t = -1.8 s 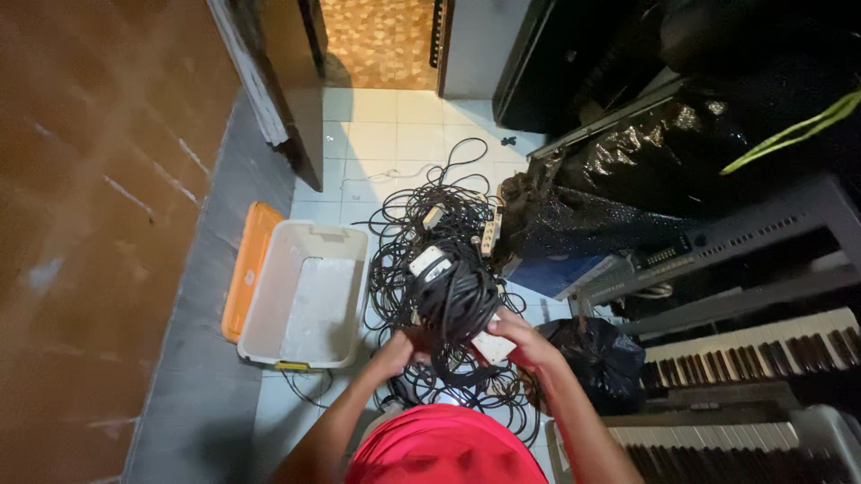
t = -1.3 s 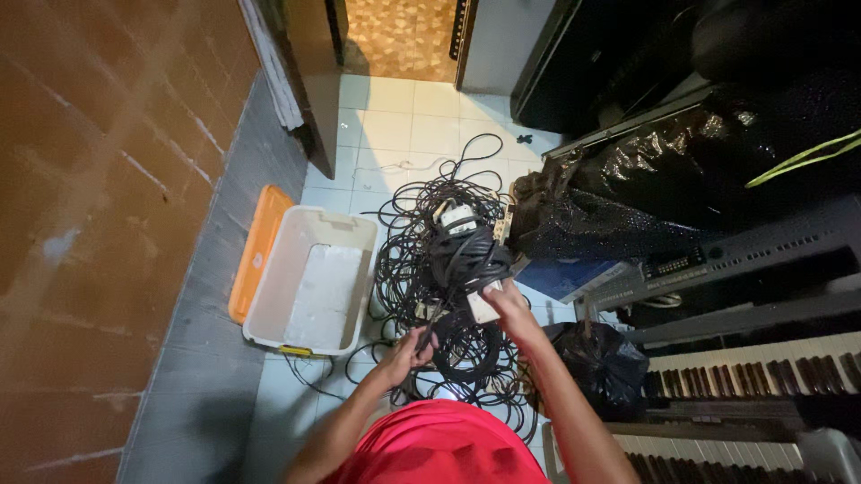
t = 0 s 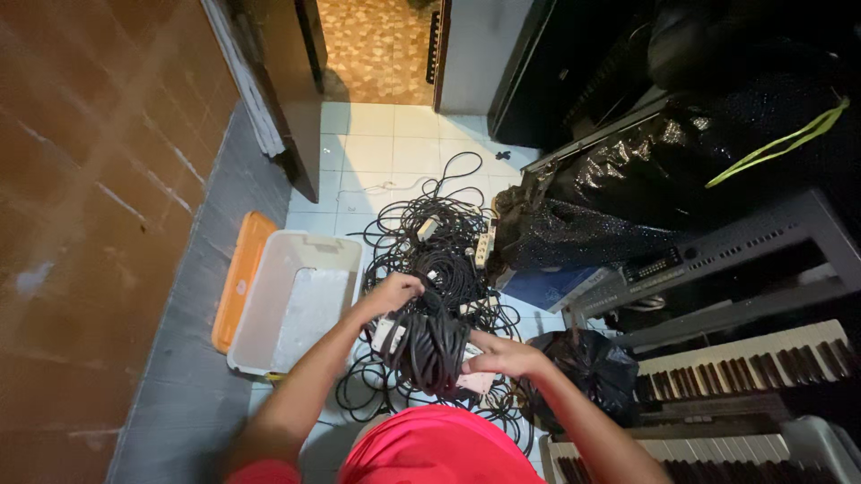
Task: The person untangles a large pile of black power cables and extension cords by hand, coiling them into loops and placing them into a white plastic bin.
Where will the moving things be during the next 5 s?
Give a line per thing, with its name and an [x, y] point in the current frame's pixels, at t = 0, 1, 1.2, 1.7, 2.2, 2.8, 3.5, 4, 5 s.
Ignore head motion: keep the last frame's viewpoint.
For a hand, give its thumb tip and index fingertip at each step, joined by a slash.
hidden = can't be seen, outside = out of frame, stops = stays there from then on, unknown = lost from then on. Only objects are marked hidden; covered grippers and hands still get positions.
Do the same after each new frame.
white power strip wound with black cord: [430, 348] [456, 275] [449, 283] [446, 330] [446, 349] [400, 362] [400, 342] [401, 345] [432, 331]
left hand: [422, 292]/[422, 294] [430, 350]/[418, 349] [431, 351]/[414, 349] [423, 356]/[408, 335] [399, 326]/[386, 298] [388, 309]/[382, 284] [392, 308]/[396, 291] [379, 317]/[383, 293] [353, 346]/[349, 330]
right hand: [468, 370]/[449, 336] [479, 306]/[480, 280] [470, 316]/[477, 290] [467, 354]/[459, 321] [474, 370]/[472, 341] [439, 380]/[422, 349] [435, 361]/[417, 343] [439, 361]/[426, 340] [471, 349]/[449, 325]

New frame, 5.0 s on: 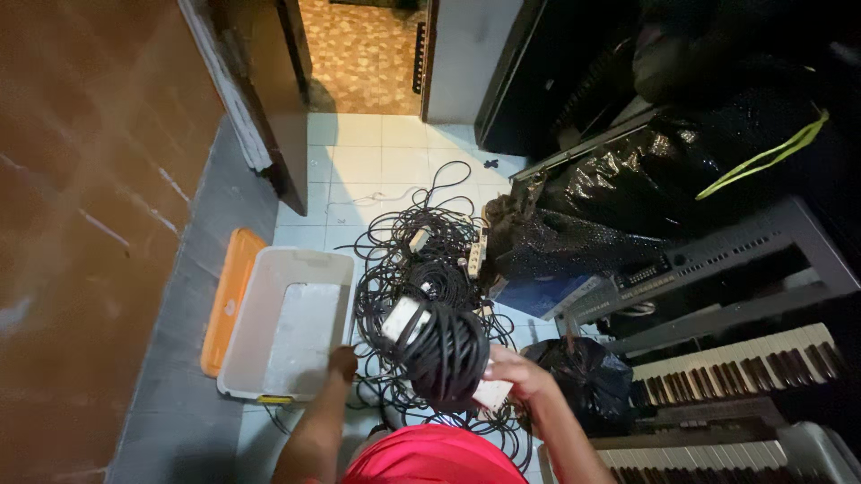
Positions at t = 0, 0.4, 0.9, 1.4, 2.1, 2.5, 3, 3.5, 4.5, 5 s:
white power strip wound with black cord: [444, 354] [434, 351] [462, 289] [453, 313] [438, 357] [436, 364] [441, 364] [439, 360] [441, 343] [445, 332]
left hand: [361, 370]/[357, 354] [417, 329]/[419, 328] [420, 342]/[427, 366] [419, 357]/[413, 354] [427, 313]/[431, 311] [451, 306]/[452, 299] [420, 288]/[432, 279] [415, 286]/[425, 281] [428, 344]/[430, 323] [443, 336]/[443, 317]
right hand: [488, 373]/[463, 348] [478, 368]/[456, 340] [491, 315]/[481, 310] [467, 341]/[477, 332] [470, 363]/[460, 384] [476, 367]/[457, 377] [484, 368]/[463, 382] [484, 369]/[462, 380] [489, 359]/[457, 364] [493, 350]/[458, 356]

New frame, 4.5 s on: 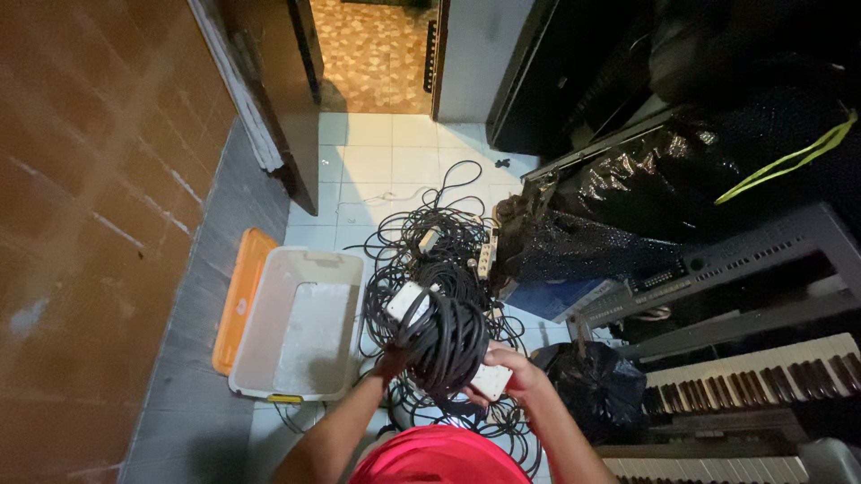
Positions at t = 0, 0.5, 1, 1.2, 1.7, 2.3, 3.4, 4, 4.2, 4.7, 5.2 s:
white power strip wound with black cord: [444, 340] [448, 329] [452, 332] [440, 337] [451, 334] [467, 316] [455, 329] [433, 375] [434, 366] [464, 287] [466, 315]
left hand: [430, 340]/[433, 319] [445, 332]/[446, 313] [378, 308]/[405, 303] [416, 314]/[439, 301] [441, 344]/[449, 325] [422, 339]/[443, 351] [438, 373]/[423, 365] [427, 317]/[415, 302] [420, 301]/[420, 306] [443, 392]/[432, 384] [434, 365]/[420, 355]
right hand: [492, 358]/[459, 362] [496, 349]/[461, 354] [502, 349]/[467, 359] [492, 353]/[456, 362] [500, 354]/[466, 358] [515, 338]/[479, 337] [478, 356]/[483, 340] [473, 382]/[461, 382] [482, 375]/[452, 364] [495, 315]/[483, 309] [486, 345]/[489, 331]

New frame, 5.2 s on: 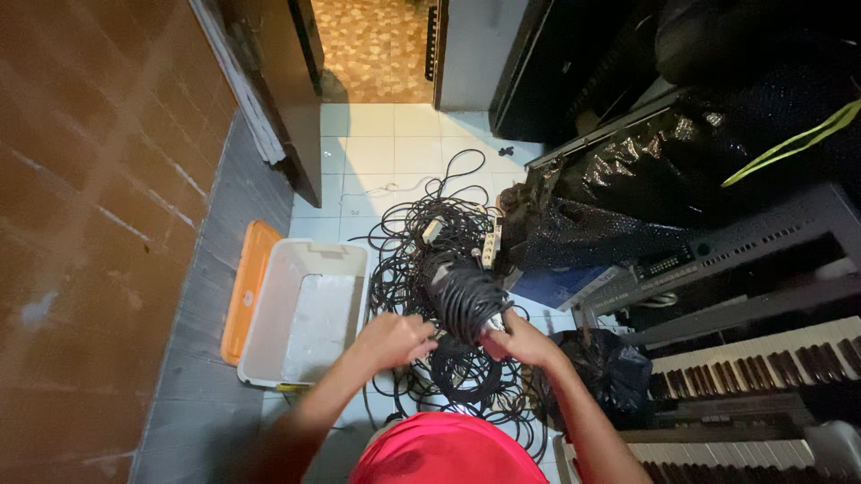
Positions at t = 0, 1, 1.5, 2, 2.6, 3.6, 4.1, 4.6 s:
white power strip wound with black cord: [467, 298] [443, 326] [464, 273] [463, 307] [440, 339] [457, 285] [417, 343] [395, 357]
left hand: [436, 348]/[421, 338] [433, 307]/[441, 312] [443, 367]/[437, 353] [436, 329]/[416, 312] [440, 257]/[428, 251] [422, 365]/[406, 359] [409, 354]/[398, 326] [395, 328]/[412, 305]
right hand: [488, 328]/[491, 315] [486, 345]/[466, 324] [489, 296]/[488, 296] [485, 333]/[486, 315] [480, 348]/[469, 336] [480, 309]/[478, 301] [448, 342]/[442, 346] [431, 365]/[420, 367]

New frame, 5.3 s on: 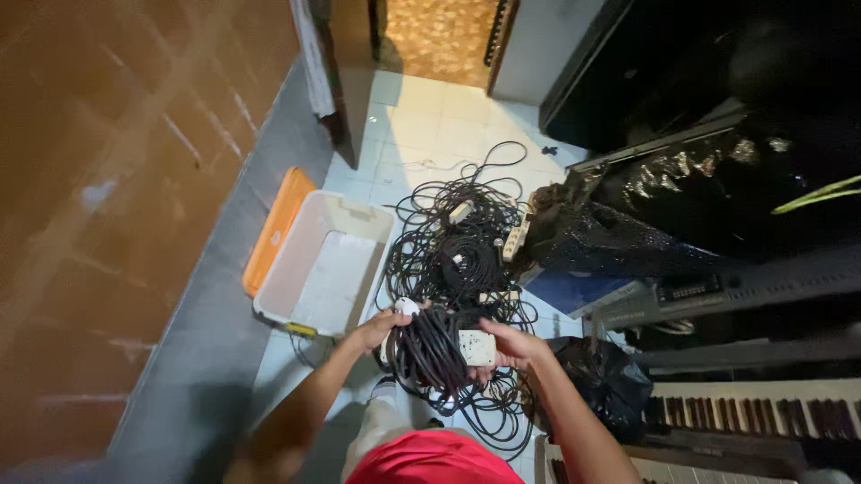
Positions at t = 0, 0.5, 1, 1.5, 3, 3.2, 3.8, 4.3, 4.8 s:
white power strip wound with black cord: [433, 348] [401, 324] [377, 327] [364, 322] [346, 303] stops
coil of black cable: [479, 351] [479, 351] [479, 351] [479, 351] [479, 351] [479, 351] [479, 351] [449, 286] [466, 290]
left hand: [406, 318]/[424, 310] [369, 332]/[382, 324] [358, 345]/[365, 340] [360, 342]/[355, 343] [378, 321]/[372, 319] [383, 324]/[374, 323] [402, 323]/[392, 319] [422, 323]/[414, 316] [439, 322]/[432, 310]
right hand: [484, 319]/[465, 349] [434, 313]/[437, 303] [401, 323]/[408, 318] [378, 332]/[383, 320] [382, 329]/[374, 321] [387, 322]/[377, 310] [424, 310]/[418, 294] [454, 315]/[451, 297] [451, 324]/[447, 308]

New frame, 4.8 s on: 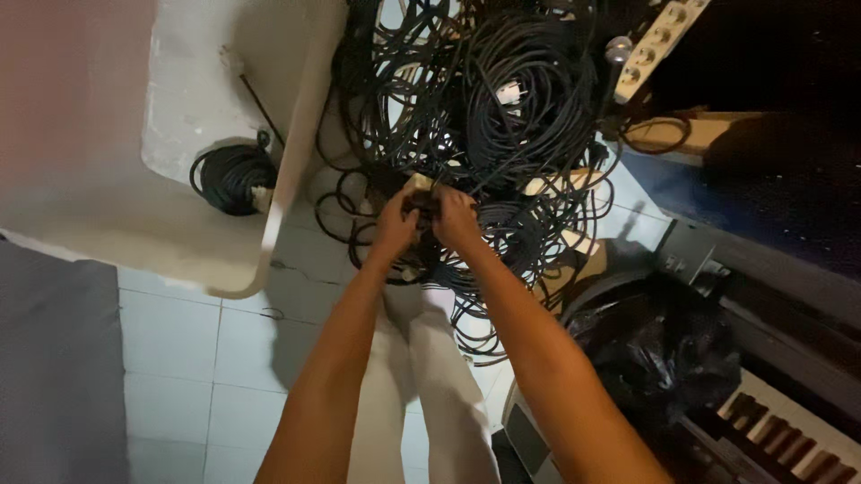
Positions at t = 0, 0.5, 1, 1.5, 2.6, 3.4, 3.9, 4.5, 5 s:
coil of black cable: [471, 242] [467, 249] [464, 247] [456, 240] [422, 238] [422, 184] [399, 209] [381, 209] [383, 120]
left hand: [418, 209]/[412, 184] [423, 216]/[407, 195] [426, 234]/[419, 221] [426, 248]/[418, 221] [417, 251]/[417, 252] [384, 281]/[369, 283] [352, 350]/[347, 344] [326, 365]/[310, 347] [164, 253]/[129, 226]
right hand: [436, 217]/[438, 188] [451, 226]/[455, 198] [445, 234]/[442, 219] [447, 240]/[443, 232] [433, 265]/[443, 235] [428, 277]/[468, 235] [376, 324]/[403, 307] [363, 347]/[375, 328] [359, 291]/[386, 255]

